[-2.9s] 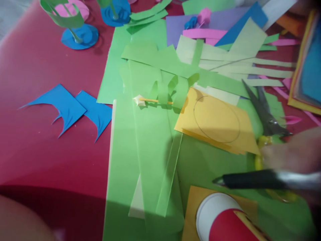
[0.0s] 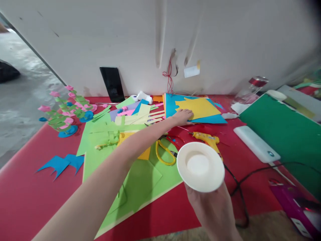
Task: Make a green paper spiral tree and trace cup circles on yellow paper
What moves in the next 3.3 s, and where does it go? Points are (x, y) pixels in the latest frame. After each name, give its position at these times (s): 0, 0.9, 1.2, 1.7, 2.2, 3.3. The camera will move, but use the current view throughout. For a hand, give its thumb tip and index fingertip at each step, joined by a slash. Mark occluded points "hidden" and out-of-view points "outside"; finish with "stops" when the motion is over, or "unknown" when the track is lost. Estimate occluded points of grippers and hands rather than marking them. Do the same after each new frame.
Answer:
red and white paper cup: (201, 167) (184, 182) (147, 188) (144, 186) stops
black pen: hidden (191, 208) (126, 209) (142, 172) (146, 174) (146, 174)
large yellow paper sheet: (200, 108) (179, 92) (147, 97) (127, 111) (130, 94) (147, 113)
left hand: (194, 125)/(194, 116) (154, 87)/(158, 86) (118, 92)/(123, 91) (101, 103)/(107, 102) (53, 73)/(63, 71) (125, 102)/(130, 92)
right hand: (212, 171)/(186, 157) (189, 195)/(192, 167) (145, 206)/(147, 177) (174, 143)/(161, 130) (151, 88)/(157, 82) (140, 141)/(138, 134)

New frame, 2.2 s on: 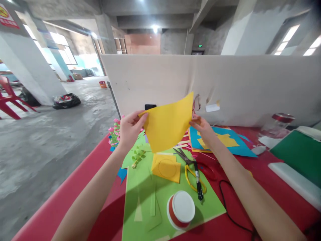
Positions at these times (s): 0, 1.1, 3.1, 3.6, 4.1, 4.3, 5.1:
large yellow paper sheet: (168, 124) (181, 137) (195, 157) (195, 157) (194, 158) (196, 160) (193, 157)
left hand: (146, 115)/(146, 113) (178, 131)/(179, 125) (185, 139)/(186, 149) (185, 140)/(188, 146) (184, 140)/(185, 128) (185, 138)/(183, 124) (185, 140)/(186, 141)
right hand: (188, 122)/(189, 117) (181, 159)/(181, 154) unknown

